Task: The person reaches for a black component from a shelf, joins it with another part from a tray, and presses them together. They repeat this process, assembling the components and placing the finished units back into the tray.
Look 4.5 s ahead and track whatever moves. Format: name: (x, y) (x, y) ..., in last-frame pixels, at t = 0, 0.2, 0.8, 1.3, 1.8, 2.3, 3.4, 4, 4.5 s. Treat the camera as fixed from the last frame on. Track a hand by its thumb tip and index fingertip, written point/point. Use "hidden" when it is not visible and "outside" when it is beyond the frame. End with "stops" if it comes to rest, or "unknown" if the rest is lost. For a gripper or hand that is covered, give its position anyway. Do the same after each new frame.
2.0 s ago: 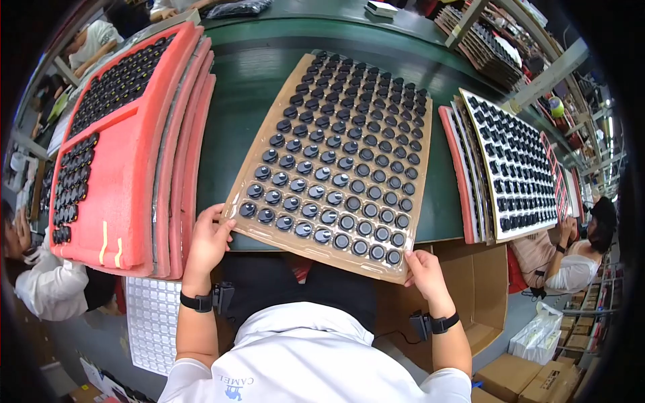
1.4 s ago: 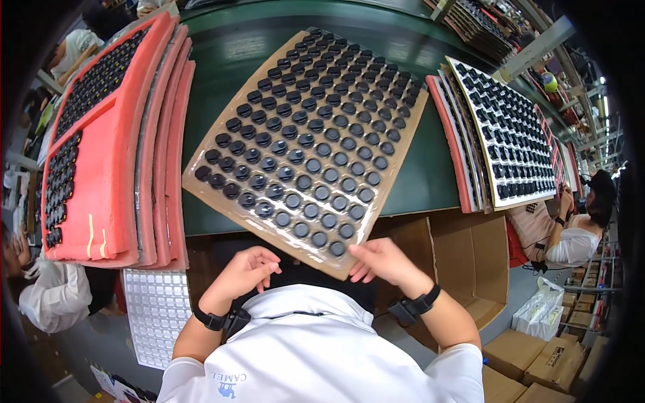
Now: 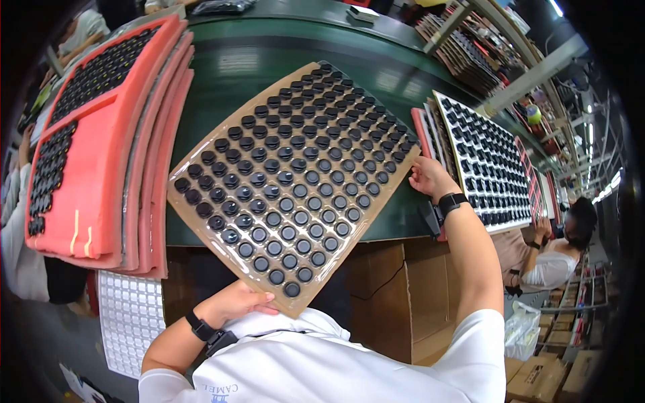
cardboard-backed clear tray of black parts: (299, 171) (306, 179) (304, 189) (315, 200) (321, 182) (312, 163) (309, 154) stops
round black base: (292, 289) (285, 296) (268, 307) (249, 318) (233, 285) (221, 227) (205, 220) stops
round black base: (304, 274) (299, 282) (284, 296) (270, 308) (255, 280) (242, 226) (227, 219) stops
round black base: (319, 258) (314, 268) (301, 282) (290, 297) (279, 274) (263, 224) (250, 219) stops
round black base: (331, 243) (328, 253) (317, 269) (307, 289) (298, 271) (284, 223) (272, 218) stops
left hand: (275, 296)/(286, 283) (266, 302)/(275, 286) (249, 309)/(260, 295) (224, 318)/(233, 311) (205, 282)/(212, 277) (207, 243)/(207, 220) (194, 261)/(183, 236) (195, 256)/(183, 227) (194, 260)/(188, 231)
right hand: (414, 157)/(413, 160) (418, 171)/(420, 176) (424, 188)/(417, 192) (424, 222)/(413, 228) (427, 246)/(414, 246) (421, 226)/(414, 219) (373, 245)/(371, 234) (354, 240)/(353, 225) (287, 245)/(277, 235)

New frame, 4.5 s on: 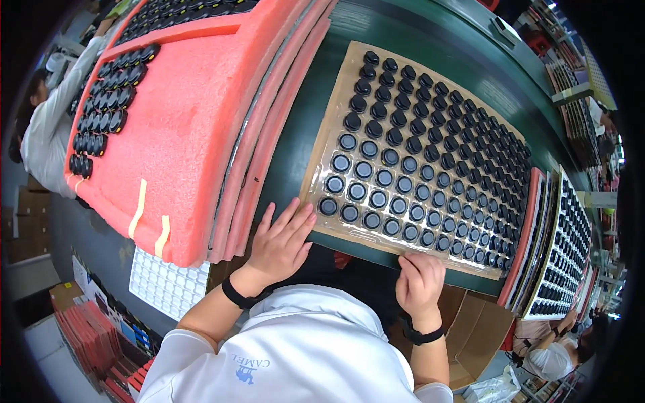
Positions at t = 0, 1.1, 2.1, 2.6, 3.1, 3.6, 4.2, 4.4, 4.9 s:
right hand: (406, 269)/(406, 260) (420, 308)/(423, 301) (485, 264)/(501, 260) (481, 257)/(491, 251) (485, 255)/(497, 245) (488, 253)/(498, 243) (490, 260)/(499, 252) (495, 262)/(502, 255) (495, 283)/(504, 275)

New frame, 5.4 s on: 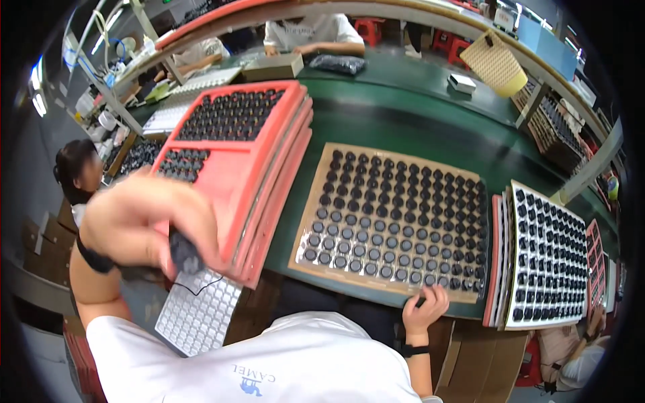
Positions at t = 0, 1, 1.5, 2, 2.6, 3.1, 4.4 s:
stack of black oval caps: (184, 252) (301, 287) (301, 288) (301, 289) (304, 289) (286, 275) (290, 279)
round black base: (310, 255) (310, 255) (310, 255) (310, 255) (310, 255) (310, 255) (313, 291)
left hand: (172, 290)/(212, 265) (300, 294)/(309, 275) (285, 275)/(310, 279) (304, 297)/(311, 282) (309, 297)/(313, 287) (288, 279)/(292, 276) (302, 288)/(310, 275)
right hand: (419, 299)/(425, 293) (316, 293)/(317, 281) (312, 295)/(317, 281) (313, 297)/(316, 283) (313, 296)/(314, 283) (319, 275)/(314, 272) (305, 287)/(310, 275)

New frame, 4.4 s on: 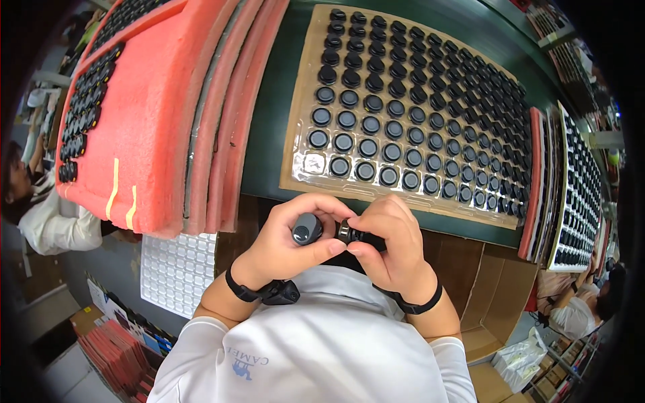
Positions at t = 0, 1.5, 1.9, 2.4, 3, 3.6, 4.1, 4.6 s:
stack of black oval caps: (307, 230) (353, 244) (344, 240) (320, 228) (282, 216) (288, 204) (316, 229) (287, 217)
round black base: (344, 233) (364, 239) (361, 234) (344, 224) (310, 169) (312, 165) stops
round black base: (340, 167) (340, 167) (340, 167) (340, 167) (340, 167) (340, 167) (340, 167) (346, 197)
black oval cap with logo: (356, 234) (377, 237) (374, 230) (356, 224) (311, 166) stops
left hand: (340, 246)/(349, 213) (378, 258)/(382, 220) (371, 254)/(374, 216) (353, 242)/(350, 202) (274, 218)/(291, 205) (285, 212)/(294, 195) (318, 233)/(328, 225) (313, 227)/(311, 207)
right hand: (350, 248)/(357, 221) (415, 230)/(398, 213) (418, 230)/(394, 206) (366, 239)/(373, 209) (319, 175)/(322, 160) (311, 196)/(304, 175) (335, 213)/(338, 193) (345, 183)/(349, 179)

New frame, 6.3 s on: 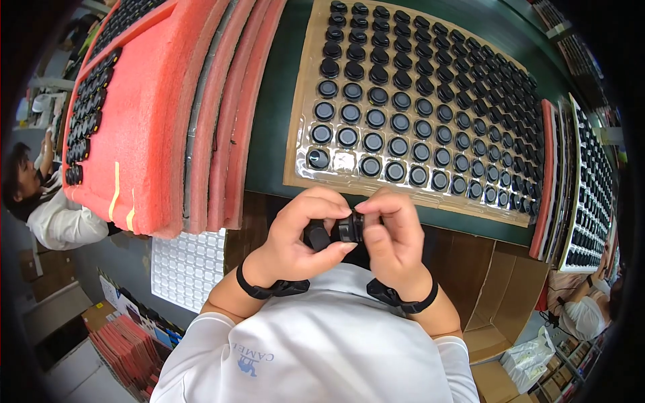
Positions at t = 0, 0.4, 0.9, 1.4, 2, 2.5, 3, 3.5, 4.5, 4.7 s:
stack of black oval caps: (316, 237) (314, 238) (315, 240) (310, 231) (301, 206) (304, 200) (321, 230) (319, 221) (327, 224) (324, 231)
round black base: (347, 229) (345, 235) (348, 234) (343, 227) (344, 166) stops
round black base: (370, 167) (370, 167) (370, 167) (370, 167) (370, 167) (370, 167) (370, 167) (369, 168) (351, 226) (349, 228)
black oval cap with logo: (358, 227) (379, 233) (360, 233) (354, 225) (347, 163) stops
left hand: (349, 247)/(345, 210) (348, 256)/(346, 218) (346, 253)/(341, 218) (342, 249)/(336, 208) (296, 217)/(302, 187) (300, 209)/(304, 180) (319, 230)/(336, 194) (313, 227)/(332, 196) (340, 241)/(353, 209) (349, 248)/(350, 210)
right hand: (371, 220)/(366, 210) (374, 225)/(370, 213) (371, 224)/(367, 211) (353, 241)/(358, 207) (351, 175)/(356, 160) (345, 177)/(348, 161) (335, 242)/(330, 221) (369, 172)/(376, 160) (406, 197)/(375, 206) (403, 211)/(383, 205)

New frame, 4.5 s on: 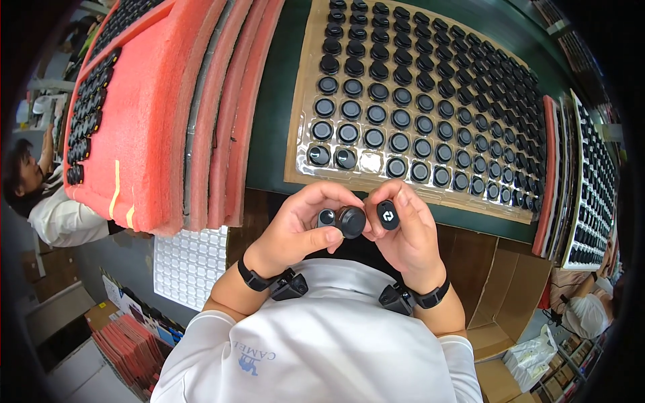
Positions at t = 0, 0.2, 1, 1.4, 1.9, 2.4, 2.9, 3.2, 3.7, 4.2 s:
stack of black oval caps: (326, 220) (324, 227) (328, 238) (322, 233) (320, 217) (320, 206) (332, 210) (333, 208) (328, 203) (334, 216)
round black base: (352, 222) (349, 224) (354, 233) (349, 228) (355, 208) (366, 161) stops
round black base: (396, 167) (396, 167) (396, 167) (396, 167) (396, 167) (396, 167) (396, 167) (396, 167) (379, 186) (358, 222)
black oval cap with logo: (387, 215) (391, 220) (366, 232) (361, 228) (358, 205) (367, 158) stops
black oval cap with logo: hidden hidden hidden hidden hidden hidden hidden (377, 192) (391, 192) (371, 223)
left hand: (339, 236)/(353, 205) (349, 243)/(350, 206) (350, 254)/(350, 217) (346, 248)/(346, 212) (341, 231)/(341, 195) (314, 216)/(322, 184) (331, 216)/(341, 176) (331, 216)/(346, 176) (333, 211)/(348, 185) (354, 233)/(362, 199)
right hand: (406, 192)/(375, 201) (403, 206)/(383, 200) (382, 218)/(366, 206) (374, 237)/(366, 204) (365, 218)/(371, 196) (372, 167)/(377, 154) (347, 218)/(354, 199) (371, 206)/(379, 187) (392, 195)/(399, 176) (367, 235)/(376, 210)

